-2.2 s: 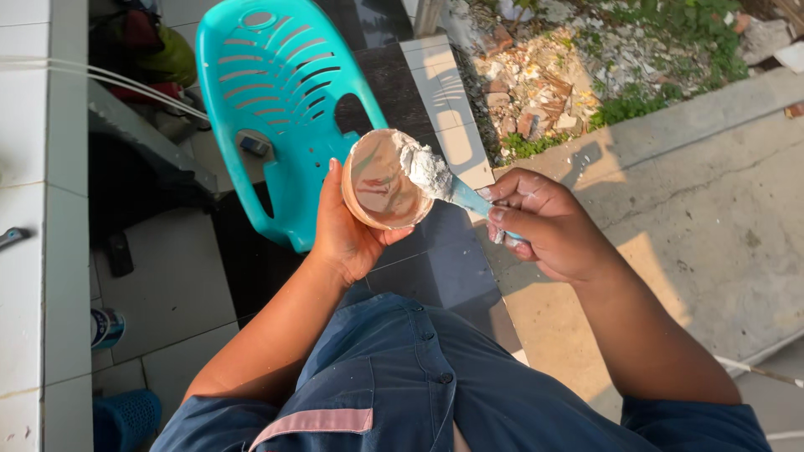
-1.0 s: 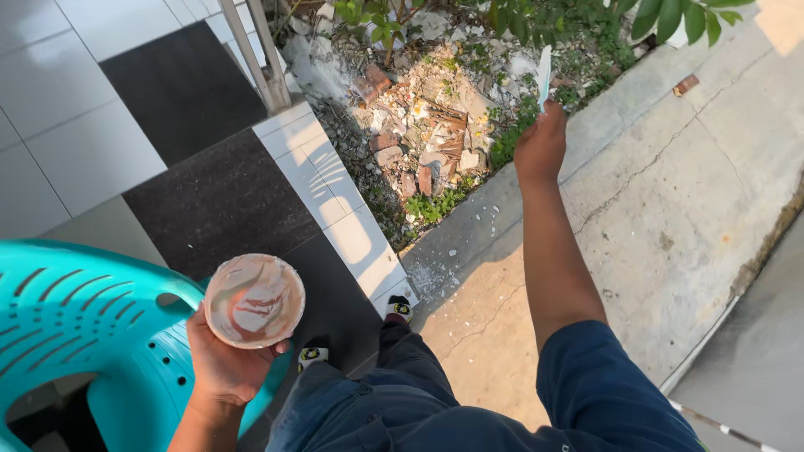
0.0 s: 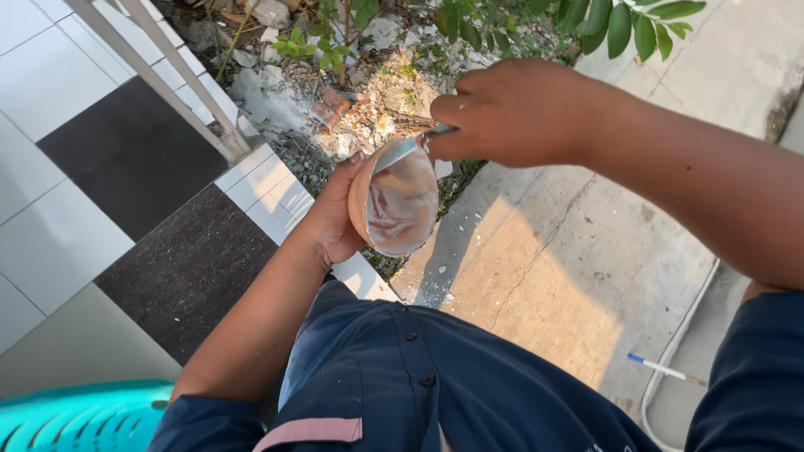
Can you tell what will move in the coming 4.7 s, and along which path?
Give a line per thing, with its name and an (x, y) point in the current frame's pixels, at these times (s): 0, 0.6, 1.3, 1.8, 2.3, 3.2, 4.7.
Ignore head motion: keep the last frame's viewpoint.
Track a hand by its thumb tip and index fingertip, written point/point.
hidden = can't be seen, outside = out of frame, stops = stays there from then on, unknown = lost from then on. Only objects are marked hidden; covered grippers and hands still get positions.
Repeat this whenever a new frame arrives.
translucent orange mixing bowl: (393, 197) (292, 34) outside (317, 40) (282, 32) (291, 44) (302, 42)
light blue spatula: (421, 138) (314, 97) (301, 64) (370, 47) (357, 32) (321, 60) (311, 52)
left hand: (360, 154)/(401, 167) outside outside (258, 9)/outside outside/(303, 26) outside/(292, 8) (243, 2)/(307, 22)
right hand: (474, 142)/(443, 148) (325, 104)/(321, 101) (316, 97)/(310, 95) (385, 70)/(386, 62) (388, 52)/(370, 33) (331, 70)/(326, 72) (336, 94)/(319, 62)

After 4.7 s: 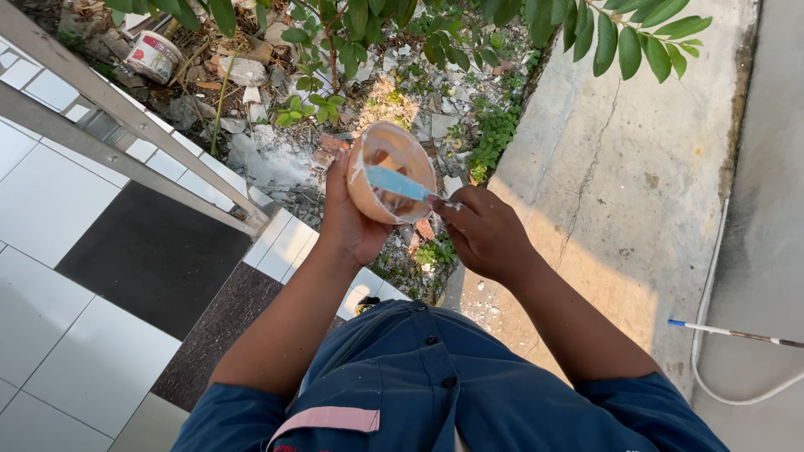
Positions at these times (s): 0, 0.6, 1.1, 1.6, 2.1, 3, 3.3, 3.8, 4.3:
translucent orange mixing bowl: (391, 173) (417, 197) (375, 173) (394, 192) (405, 152) (246, 253) (259, 262) (398, 173) (460, 188)
light blue spatula: (417, 192) (492, 196) (526, 173) (468, 172) (438, 237) (725, 91) (512, 118) (458, 200) (507, 203)
left hand: (335, 156)/(387, 149) (394, 177)/(411, 146) (317, 139)/(381, 138) (345, 155)/(383, 131) (354, 145)/(373, 103) (202, 261)/(224, 229) (209, 273)/(236, 240) (332, 164)/(396, 160) (395, 150)/(465, 165)
right hand: (447, 223)/(431, 203) (527, 208)/(512, 196) (570, 191)/(554, 178) (516, 206)/(488, 178) (454, 247)/(444, 237) (676, 124)/(702, 121) (519, 144)/(523, 131) (510, 217)/(479, 199) (630, 205)/(549, 195)

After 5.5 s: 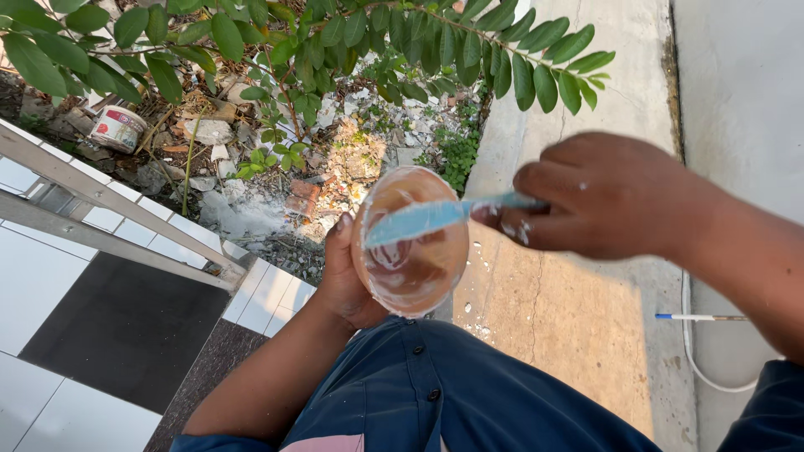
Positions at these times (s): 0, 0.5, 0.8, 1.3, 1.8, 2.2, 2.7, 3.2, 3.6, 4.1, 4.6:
translucent orange mixing bowl: (411, 241) (409, 258) (420, 281) (407, 255) (372, 259) (385, 302) (371, 248) (375, 268) (379, 262) (374, 241) (373, 262)
light blue spatula: (455, 211) (469, 201) (482, 199) (495, 177) (479, 267) (482, 238) (431, 200) (420, 210) (407, 212) (399, 289) (464, 183)
left hand: (343, 211)/(418, 198) (346, 222)/(419, 197) (391, 215)/(448, 231) (366, 212)/(432, 215) (302, 222)/(385, 204) (330, 242)/(406, 235) (309, 261)/(356, 193) (313, 260)/(364, 201) (326, 259)/(363, 204) (315, 228)/(365, 202) (313, 221)/(380, 211)
right hand: (514, 225)/(508, 219) (519, 215)/(502, 209) (548, 211)/(559, 187) (522, 176)/(564, 178) (508, 272)/(510, 260) (507, 234)/(519, 232) (472, 233)/(462, 208) (461, 229)/(449, 217) (440, 248)/(432, 225) (437, 301)/(430, 291) (497, 197)/(485, 184)

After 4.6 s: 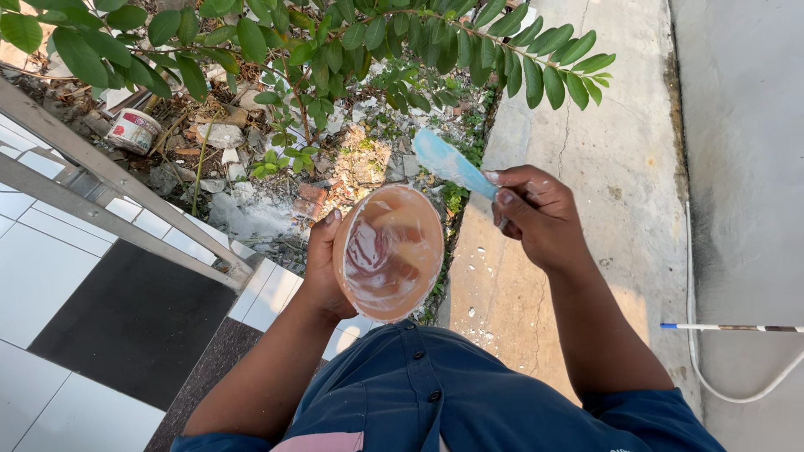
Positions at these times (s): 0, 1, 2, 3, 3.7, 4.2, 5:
translucent orange mixing bowl: (388, 252) (327, 249) (362, 216) (301, 376) outside outside hidden
light blue spatula: (475, 180) (464, 150) (483, 203) (558, 145) (499, 162) outside hidden
left hand: (333, 211)/(395, 205) (274, 241)/(316, 220) (323, 198)/(351, 171) (272, 407)/(283, 365) outside outside unknown
right hand: (506, 193)/(494, 181) (512, 167)/(514, 157) (516, 215)/(504, 204) (566, 174)/(565, 160) (531, 180)/(533, 169) outside unknown

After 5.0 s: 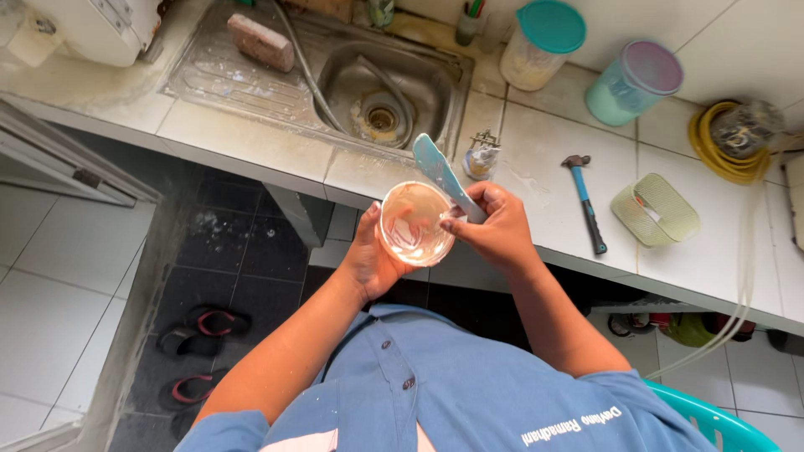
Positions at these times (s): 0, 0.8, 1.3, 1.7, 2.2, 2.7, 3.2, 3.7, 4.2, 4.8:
translucent orange mixing bowl: (417, 225) (398, 46) (411, 8) (413, 27) (412, 56) (390, 90) (381, 106) stops
light blue spatula: (452, 186) outside outside outside (450, 44) (415, 60) (416, 81) (422, 86) (425, 73) (409, 50)
left hand: (371, 203)/(411, 204) (379, 24)/(401, 39) outside/(416, 7) (395, 18)/(409, 32) (397, 50)/(404, 59) (380, 83)/(382, 84) (378, 36)/(378, 22) outside outside (314, 130)/(307, 115)
right hand: (443, 223)/(456, 205) outside outside outside (454, 58)/(460, 60) (405, 65)/(409, 74) (398, 73)/(394, 80) (403, 88)/(406, 84) (405, 64)/(405, 72) (393, 44)/(407, 56)

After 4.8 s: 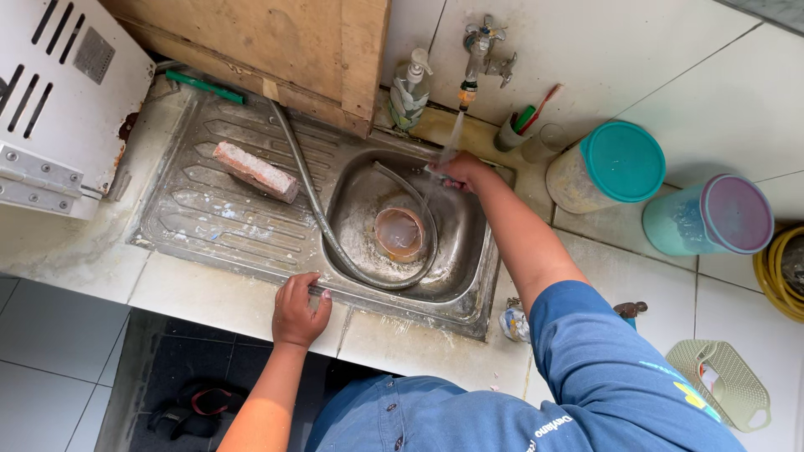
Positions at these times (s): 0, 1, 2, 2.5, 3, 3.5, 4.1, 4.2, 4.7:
translucent orange mixing bowl: (400, 232) (400, 232) (439, 184) (451, 166) (452, 163) (453, 152) (453, 153) (455, 162) (460, 162)
light blue spatula: (440, 175) (456, 196) (470, 203) (522, 162) (581, 115) (536, 113) stops
left hand: (326, 291)/(317, 273) (326, 291)/(315, 277) (435, 178)/(434, 159) (434, 167)/(444, 162) (436, 177)/(442, 167) (447, 174)/(451, 158) (445, 149)/(446, 151) (446, 157)/(445, 136) (447, 155)/(444, 145)
right hand: (420, 165)/(436, 176) (428, 149)/(430, 160) (462, 179)/(464, 169) (531, 145)/(536, 133) (543, 111)/(539, 111) (464, 156)/(482, 137) (470, 145)/(479, 130) (471, 145)/(471, 138) (479, 147)/(471, 138)

